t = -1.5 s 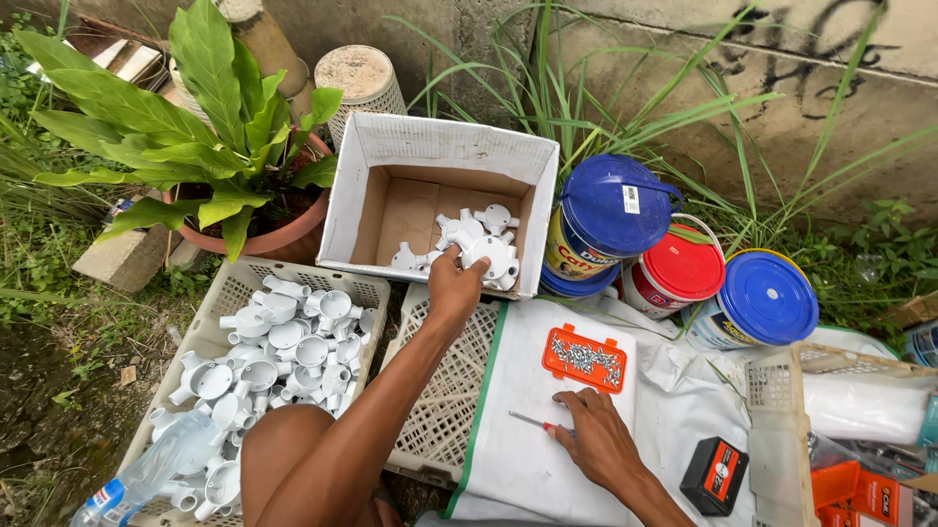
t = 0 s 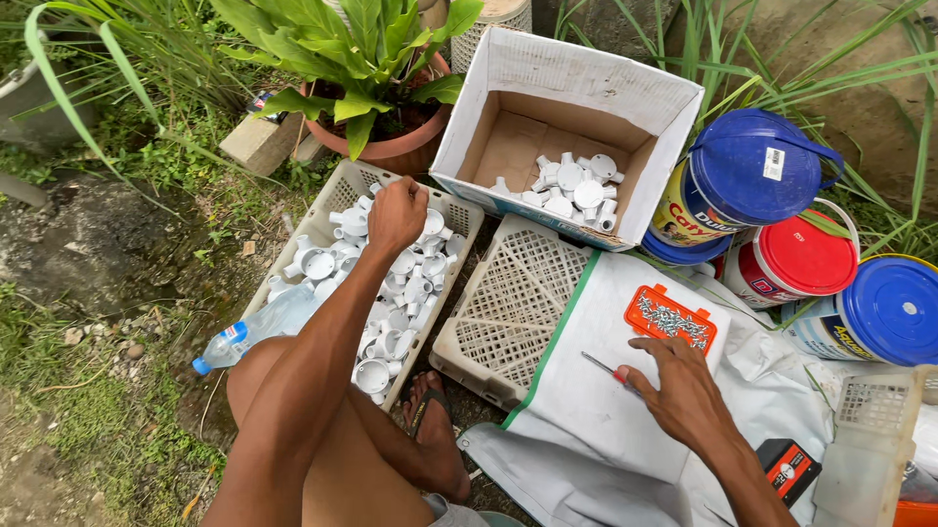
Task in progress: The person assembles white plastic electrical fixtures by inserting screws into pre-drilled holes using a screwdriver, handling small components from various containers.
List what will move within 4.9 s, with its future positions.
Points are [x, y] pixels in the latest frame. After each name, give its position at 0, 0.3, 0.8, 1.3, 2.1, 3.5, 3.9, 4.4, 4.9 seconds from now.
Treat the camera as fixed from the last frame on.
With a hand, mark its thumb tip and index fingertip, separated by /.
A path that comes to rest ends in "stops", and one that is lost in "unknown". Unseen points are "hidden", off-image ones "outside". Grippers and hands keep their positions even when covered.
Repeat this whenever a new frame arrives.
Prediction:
white three-way junction box base: hidden hidden hidden hidden [601, 308] [619, 337] stops
left hand: [421, 190]/[416, 203] [402, 288]/[414, 273] [425, 298]/[428, 283] [412, 292]/[409, 281] [597, 322]/[584, 313] [350, 290]/[363, 279] [398, 309]/[407, 304] [415, 303]/[420, 313] [424, 277]/[423, 274]
right hand: [622, 369]/[633, 344] [633, 368]/[639, 346] [635, 376]/[641, 360] [627, 370]/[634, 345] [691, 401]/[696, 376] [662, 337]/[688, 364] [667, 346]/[684, 357] [678, 367]/[690, 383] [691, 393]/[698, 395]

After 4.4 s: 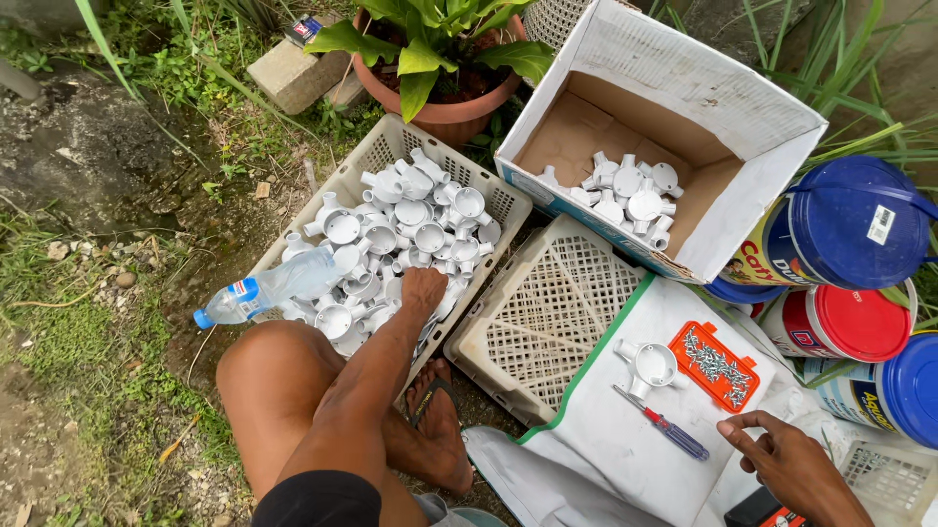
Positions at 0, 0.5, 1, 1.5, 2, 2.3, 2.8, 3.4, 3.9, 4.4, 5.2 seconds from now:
white three-way junction box base: [652, 366] [652, 366] [652, 366] [652, 366] [655, 368] [654, 367] [651, 366] [654, 367] [689, 371] [694, 389] [689, 379]
round white junction box lid: hidden hidden [683, 354] [676, 364] [678, 369] [678, 370] [675, 368] [676, 369] [723, 379] [730, 397] [723, 391]
left hand: [431, 282]/[435, 292] [454, 263]/[453, 258] [652, 354]/[674, 342] [642, 369]/[669, 356] [653, 378]/[674, 355] [664, 400]/[675, 339] [658, 390]/[670, 345] [655, 386]/[671, 347] [700, 401]/[724, 353] [703, 415]/[744, 368] [725, 399]/[715, 365]
right hand: [724, 422]/[727, 437] [741, 459]/[741, 457] [734, 438]/[735, 416] [734, 449]/[731, 428] [694, 407]/[707, 377] [695, 402]/[709, 372] [675, 392]/[687, 368] [677, 396]/[699, 365] [716, 406]/[752, 372] [720, 425]/[756, 388] [718, 417]/[760, 385]

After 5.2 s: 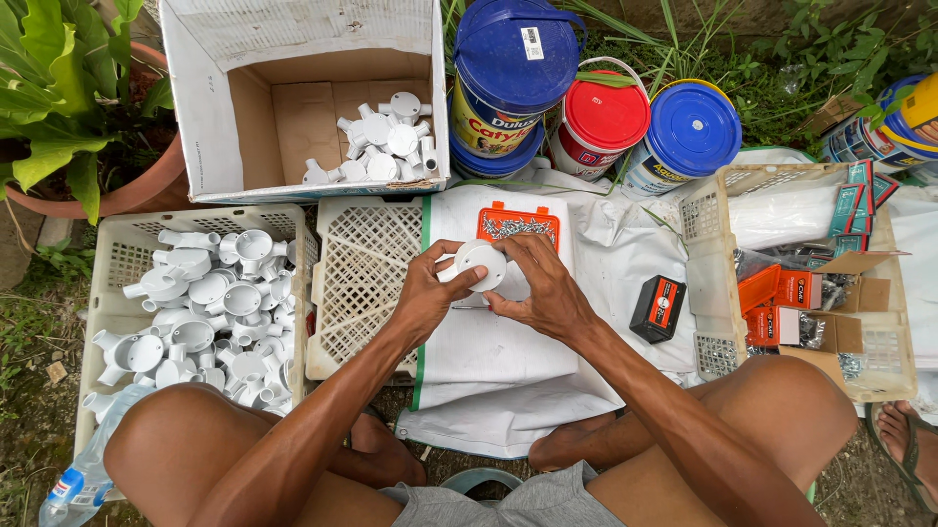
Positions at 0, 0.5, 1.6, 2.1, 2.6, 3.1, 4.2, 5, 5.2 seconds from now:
right hand: [489, 289]/[492, 244] [490, 288]/[491, 242] [489, 291]/[492, 243] [489, 290]/[492, 243] [486, 288]/[490, 241] [484, 287]/[488, 240] [523, 246]/[518, 243] stops

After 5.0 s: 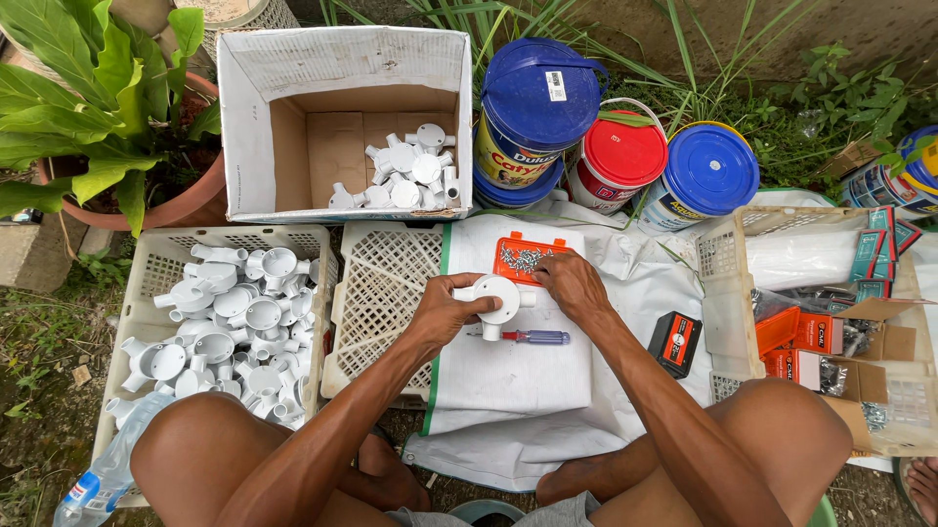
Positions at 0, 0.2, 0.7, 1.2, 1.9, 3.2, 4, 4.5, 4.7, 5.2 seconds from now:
white three-way junction box base: [494, 302] [493, 302] [491, 302] [486, 291] [502, 289] [491, 281] [494, 282] [490, 279] [476, 274] [468, 263]
round white junction box lid: [495, 297] [495, 297] [493, 297] [487, 287] [505, 286] [502, 286] [505, 288] [501, 284] [482, 275] [480, 267]
red and blue screwdriver: [519, 337] [519, 337] [519, 337] [519, 337] [519, 337] [519, 337] [519, 337] [519, 337] [518, 337] [553, 300]
small silver screw: hidden hidden hidden [537, 269] [521, 299] [509, 294] [512, 295] [511, 292] hidden hidden
left hand: [501, 304]/[494, 282] [502, 304]/[494, 282] [500, 303]/[492, 281] [496, 291]/[483, 273] [517, 289]/[500, 268] [507, 294]/[490, 270] [510, 296]/[494, 269] [504, 291]/[488, 265] [488, 279]/[469, 259] [485, 267]/[468, 248]
right hand: [538, 274]/[538, 272] [538, 277]/[539, 275] [538, 277]/[535, 274] [534, 281]/[541, 269] [525, 307]/[522, 300] [517, 297]/[518, 294] [517, 293]/[516, 298] [518, 290]/[518, 299] [517, 349]/[526, 322] [562, 314]/[563, 308]

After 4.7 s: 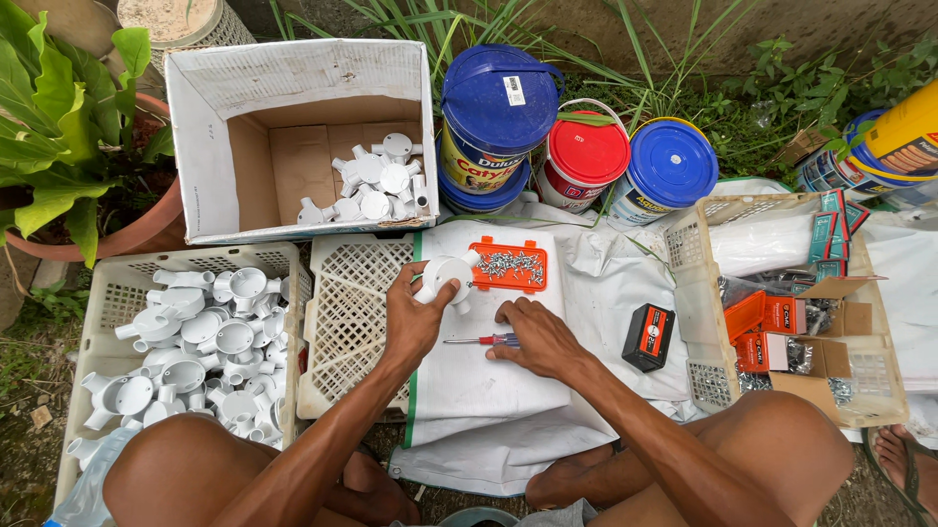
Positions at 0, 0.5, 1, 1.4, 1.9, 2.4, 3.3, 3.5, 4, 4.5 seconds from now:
red and blue screwdriver: [492, 340] [523, 300] [526, 302] [521, 303] [515, 307] [519, 305] [525, 305] [525, 307] [523, 309] [517, 312]
right hand: [492, 351]/[500, 323] [533, 313]/[534, 307] [532, 310]/[530, 298] [532, 315]/[530, 301] [518, 317]/[528, 306] [525, 315]/[525, 302] [532, 315]/[532, 296] [528, 315]/[529, 302] [522, 318]/[527, 308] [519, 328]/[527, 312]

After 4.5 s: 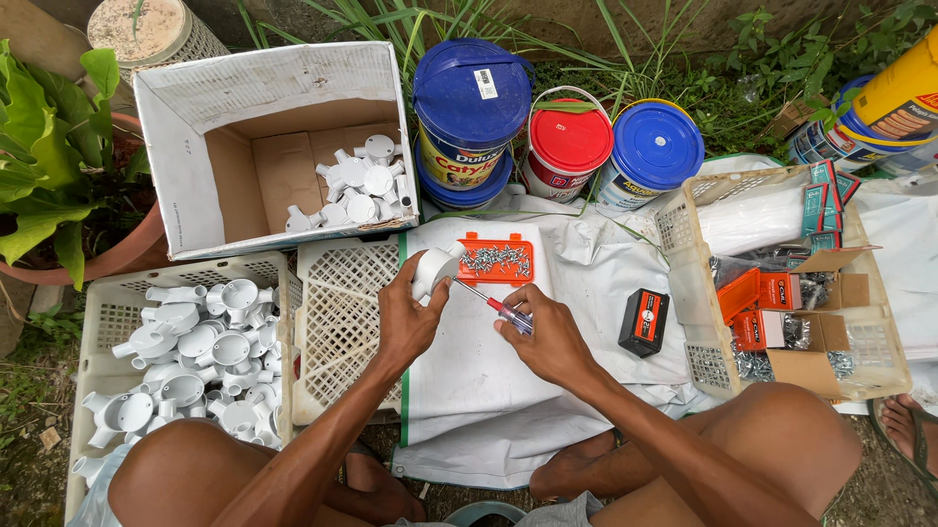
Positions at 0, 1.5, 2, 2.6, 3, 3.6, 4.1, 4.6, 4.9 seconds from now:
right hand: [500, 322]/[508, 306] [494, 307]/[488, 314] [502, 309]/[490, 293] [503, 309]/[493, 313] [500, 309]/[493, 292] [501, 331]/[509, 296] [501, 313]/[501, 299] [503, 307]/[500, 324] [499, 310]/[491, 297]

